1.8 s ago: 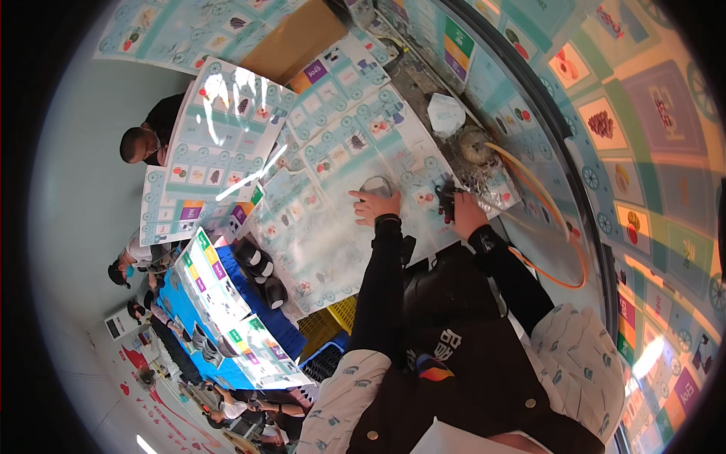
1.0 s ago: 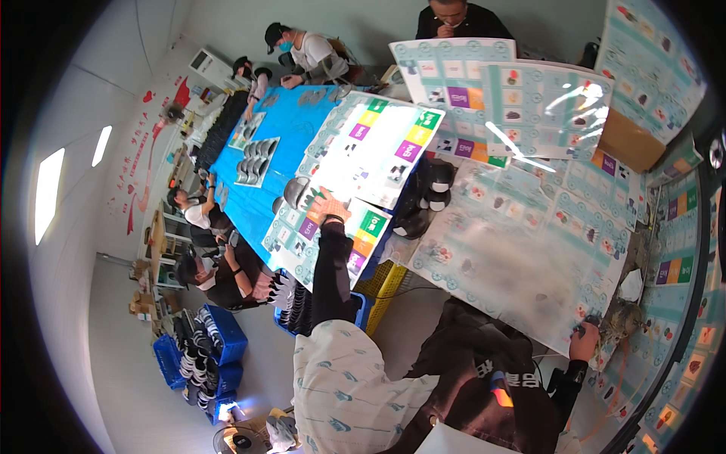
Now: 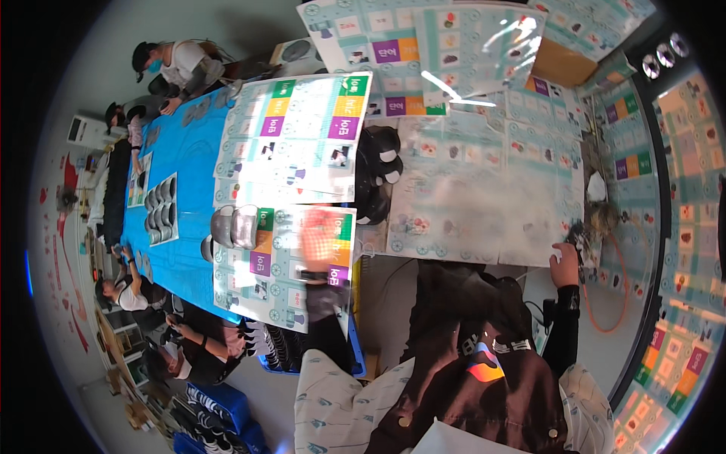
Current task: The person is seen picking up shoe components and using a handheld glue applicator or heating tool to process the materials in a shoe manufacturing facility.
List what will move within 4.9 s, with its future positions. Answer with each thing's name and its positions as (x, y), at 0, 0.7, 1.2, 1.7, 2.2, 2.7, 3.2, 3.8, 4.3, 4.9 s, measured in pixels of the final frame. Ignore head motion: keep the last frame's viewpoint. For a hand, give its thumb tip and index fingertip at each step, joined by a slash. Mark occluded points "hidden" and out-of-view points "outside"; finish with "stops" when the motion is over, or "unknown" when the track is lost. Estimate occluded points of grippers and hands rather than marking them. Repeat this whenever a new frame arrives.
curved black shoe heel piece: (372, 208) (442, 227) (545, 230) (544, 215) (548, 215) (553, 216) (556, 218) (552, 218) (560, 219) (562, 215)
glue spray gun with hoses: (577, 236) (577, 236) (577, 236) (579, 243) (584, 221) (585, 220) (585, 239) (586, 240) (589, 240) (585, 223)
left hand: (334, 214)/(324, 203) (438, 216)/(436, 214) (538, 229)/(530, 227) (536, 210)/(530, 202) (538, 206)/(532, 200) (540, 208)/(535, 202) (541, 208)/(537, 203) (534, 205)/(530, 201) (542, 208)/(535, 203) (514, 192)/(510, 189)
right hand: (557, 257)/(558, 247) (537, 269)/(545, 250) (554, 252)/(559, 236) (577, 253)/(582, 243) (583, 231)/(578, 227) (583, 231)/(579, 227) (580, 246)/(576, 244) (576, 244)/(572, 242) (580, 248)/(575, 242) (571, 230)/(566, 224)

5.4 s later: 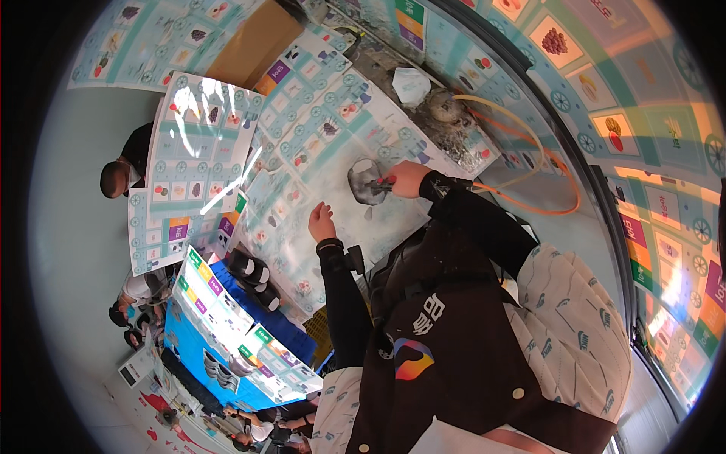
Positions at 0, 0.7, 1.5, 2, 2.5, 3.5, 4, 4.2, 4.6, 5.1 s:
curved black shoe heel piece: (368, 182) (360, 172) (240, 375) (247, 364) (252, 356) stops
curved black shoe heel piece: hidden hidden (265, 302) (265, 302) (265, 302) (349, 237) (369, 198) (368, 202) (372, 192) (373, 190)
glue spray gun with hoses: (383, 183) (422, 169) (427, 169) (435, 169) stops
left hand: (323, 203)/(322, 200) (381, 173)/(332, 176) (259, 339)/(231, 354) (259, 343)/(238, 352) (280, 270)/(287, 275) (323, 230)/(319, 220) (366, 199)/(366, 197) (362, 203)/(358, 203) (363, 195)/(359, 196) (363, 186)/(356, 185)
right hand: (396, 184)/(394, 184) (433, 183)/(431, 162) (434, 168)/(428, 159) (408, 198)/(400, 187) (412, 228)/(407, 217) (358, 240)/(350, 221) (384, 201)/(386, 181) (401, 205)/(398, 180) (448, 172)/(443, 161) (445, 176)/(438, 158)

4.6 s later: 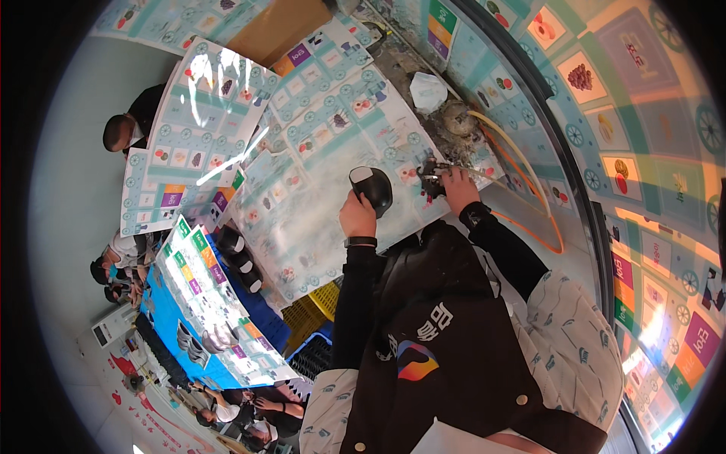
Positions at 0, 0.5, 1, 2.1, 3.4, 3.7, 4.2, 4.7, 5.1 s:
curved black shoe heel piece: (372, 191) (374, 189) (379, 183) (377, 184) (376, 185) (376, 185) (348, 188) (352, 176) (342, 170)
glue spray gun with hoses: (434, 178) (437, 177) (399, 183) (403, 181) (393, 204) (393, 183) (392, 177) (423, 165) (433, 171)
left hand: (363, 191)/(359, 192) (364, 183)/(357, 181) (363, 178)/(362, 174) (367, 176)/(365, 173) (368, 176)/(363, 173) (354, 180)/(351, 178) (330, 191)/(331, 188) (354, 169)/(321, 193) (365, 168)/(316, 177)
right hand: (450, 183)/(448, 172) (447, 187)/(443, 168) (411, 191)/(406, 186) (415, 184)/(415, 182) (414, 207)/(412, 202) (401, 191)/(397, 185) (397, 185)/(394, 179) (431, 183)/(421, 171) (444, 192)/(438, 175)

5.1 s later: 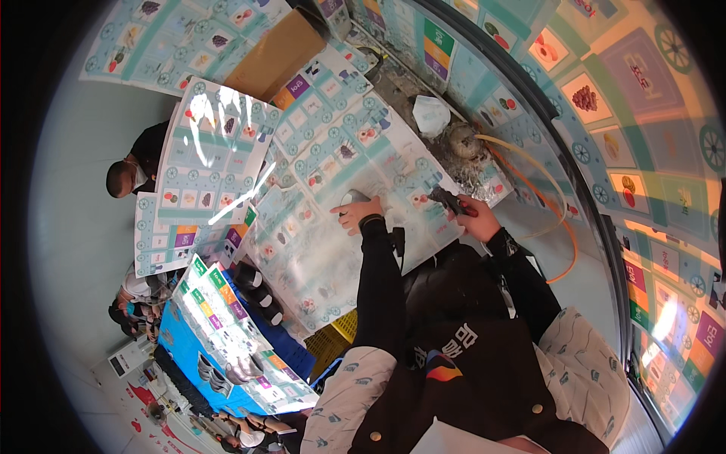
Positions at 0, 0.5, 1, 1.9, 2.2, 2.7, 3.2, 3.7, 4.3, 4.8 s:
curved black shoe heel piece: (356, 202) (370, 196) (397, 207) (397, 207) (397, 207) (391, 201) (336, 260) (305, 309) (303, 397) (290, 428)
glue spray gun with hoses: (447, 201) (417, 194) (411, 203) (404, 210) (437, 204) (449, 197) (456, 212) stops
small yellowish glue eraser: hidden hidden hidden hidden hidden hidden hidden hidden (308, 344) (324, 426)
left hand: (377, 196)/(329, 209) (389, 207)/(348, 190) (398, 217)/(356, 212) (352, 227)/(336, 228) (392, 215)/(350, 220) (407, 207)/(367, 207) (336, 285)/(348, 245) (306, 331)/(326, 274) (313, 385)/(320, 325) (308, 408)/(307, 361)
right hand: (458, 216)/(450, 199) (429, 205)/(426, 199) (424, 213)/(418, 202) (417, 207)/(416, 204) (445, 219)/(441, 211) (453, 200)/(452, 185) (400, 104)/(402, 103) (343, 178)/(334, 172) (324, 349)/(311, 350) (332, 418)/(320, 420)

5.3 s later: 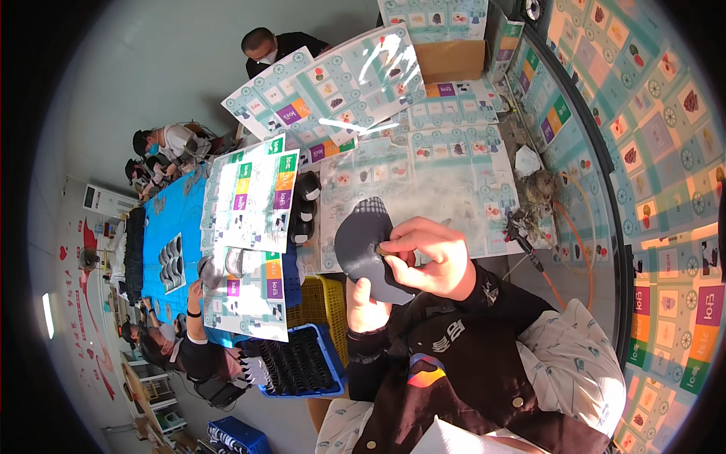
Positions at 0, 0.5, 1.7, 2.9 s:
curved black shoe heel piece: (370, 250) (379, 234) (404, 261) (381, 304)
small yellowish glue eraser: (379, 250) (382, 230) (408, 262) hidden
left hand: (358, 278)/(371, 246) (380, 267)/(382, 230) (402, 280)/(397, 240) (394, 314)/(381, 264)
right hand: (393, 258)/(390, 244) (398, 238)/(392, 225) (429, 261)/(417, 250) (403, 307)/(381, 301)

